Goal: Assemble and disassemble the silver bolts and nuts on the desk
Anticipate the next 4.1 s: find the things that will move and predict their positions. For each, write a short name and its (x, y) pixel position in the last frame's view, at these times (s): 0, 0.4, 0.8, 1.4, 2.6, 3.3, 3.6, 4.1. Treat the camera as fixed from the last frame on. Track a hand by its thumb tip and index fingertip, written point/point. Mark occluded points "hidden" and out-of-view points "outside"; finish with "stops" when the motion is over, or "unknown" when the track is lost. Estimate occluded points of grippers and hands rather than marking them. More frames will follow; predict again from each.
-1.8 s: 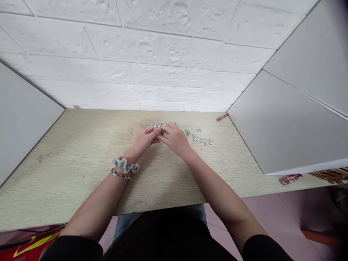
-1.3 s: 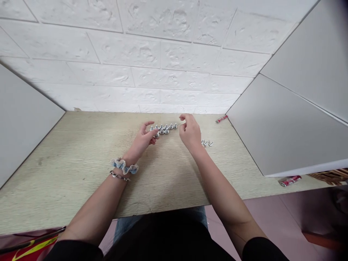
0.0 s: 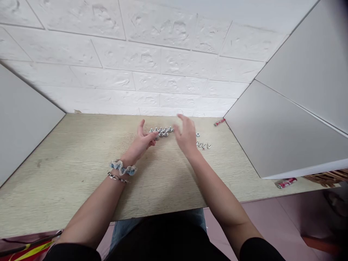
left hand: (159, 134)/(144, 122) (159, 132)/(161, 132) (160, 132)/(166, 139) (163, 139)/(165, 142) (160, 138)/(162, 136) stops
right hand: (177, 128)/(176, 115) (162, 138)/(162, 128) (158, 138)/(161, 127) (166, 133)/(166, 134) (162, 139)/(161, 137) (160, 138)/(161, 138) (165, 140)/(157, 138) (164, 133)/(165, 138)

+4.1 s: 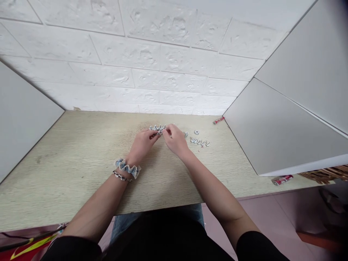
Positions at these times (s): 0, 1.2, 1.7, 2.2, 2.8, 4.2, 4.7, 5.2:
silver nut: (160, 133) (161, 132) (161, 132) (160, 132) hidden (192, 130) (186, 132) (187, 132)
right hand: (163, 131)/(164, 135) (163, 136)/(164, 134) (159, 133)/(162, 140) (163, 134)/(154, 132) (159, 132)/(166, 141) (194, 132)/(190, 129) (189, 134)/(185, 132) (189, 134)/(185, 132)

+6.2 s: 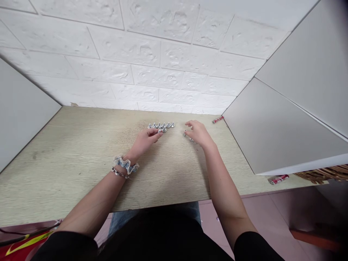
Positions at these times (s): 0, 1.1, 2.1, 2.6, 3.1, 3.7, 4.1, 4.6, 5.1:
silver bolt: (160, 130) (163, 134) (162, 138) stops
silver washer: (161, 130) (164, 134) (196, 130) (194, 130) (194, 130) (194, 130) (196, 130) hidden hidden
left hand: (163, 134)/(162, 138) (165, 134)/(165, 130) (168, 142)/(169, 141) stops
right hand: (186, 131)/(184, 126) (161, 140)/(162, 138) (196, 130)/(197, 129) (195, 131)/(195, 132) (194, 132)/(194, 133) (196, 133)/(193, 130) (199, 133)/(194, 130) stops

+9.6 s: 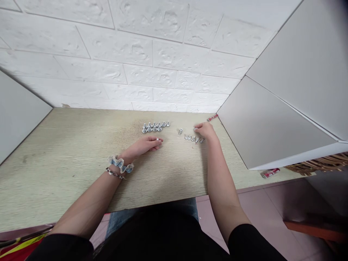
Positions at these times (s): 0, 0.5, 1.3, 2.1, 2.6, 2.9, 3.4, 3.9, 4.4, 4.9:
silver bolt: (158, 139) (158, 139) (158, 139) (159, 137) (161, 138) (202, 131) (202, 140) stops
left hand: (163, 142)/(164, 142) (164, 142)/(164, 143) (164, 142)/(164, 143) (163, 140)/(163, 145) (165, 142)/(166, 139) (162, 137)/(163, 138) (163, 141)/(165, 142) (149, 129)/(150, 126) (146, 130)/(146, 125) (154, 128)/(153, 133)
right hand: (195, 131)/(194, 128) (196, 130)/(195, 128) (197, 130)/(195, 129) (180, 123)/(178, 121) (166, 136)/(162, 138) (205, 132)/(201, 131) (205, 143)/(200, 143) (202, 136)/(206, 128) (160, 128)/(158, 128) (156, 130)/(155, 131)

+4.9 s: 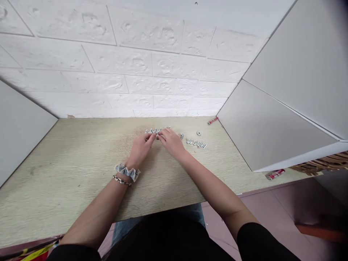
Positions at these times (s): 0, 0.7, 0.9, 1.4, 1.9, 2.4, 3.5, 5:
silver bolt with nut: (158, 136) (159, 141) (163, 143) (162, 142) (159, 140) (164, 146) (160, 142) (162, 140)
left hand: (156, 134)/(156, 139) (162, 141)/(161, 145) (165, 143)/(164, 146) (166, 143)/(164, 146) (159, 137)/(161, 141) (166, 146)/(167, 147) (161, 140)/(162, 143) (164, 142)/(163, 140)
right hand: (159, 136)/(158, 137) (157, 143)/(155, 143) (157, 145)/(154, 141) (161, 141)/(159, 133) (171, 139)/(163, 129) (158, 147)/(157, 131) (167, 136)/(166, 123) (164, 139)/(165, 144)

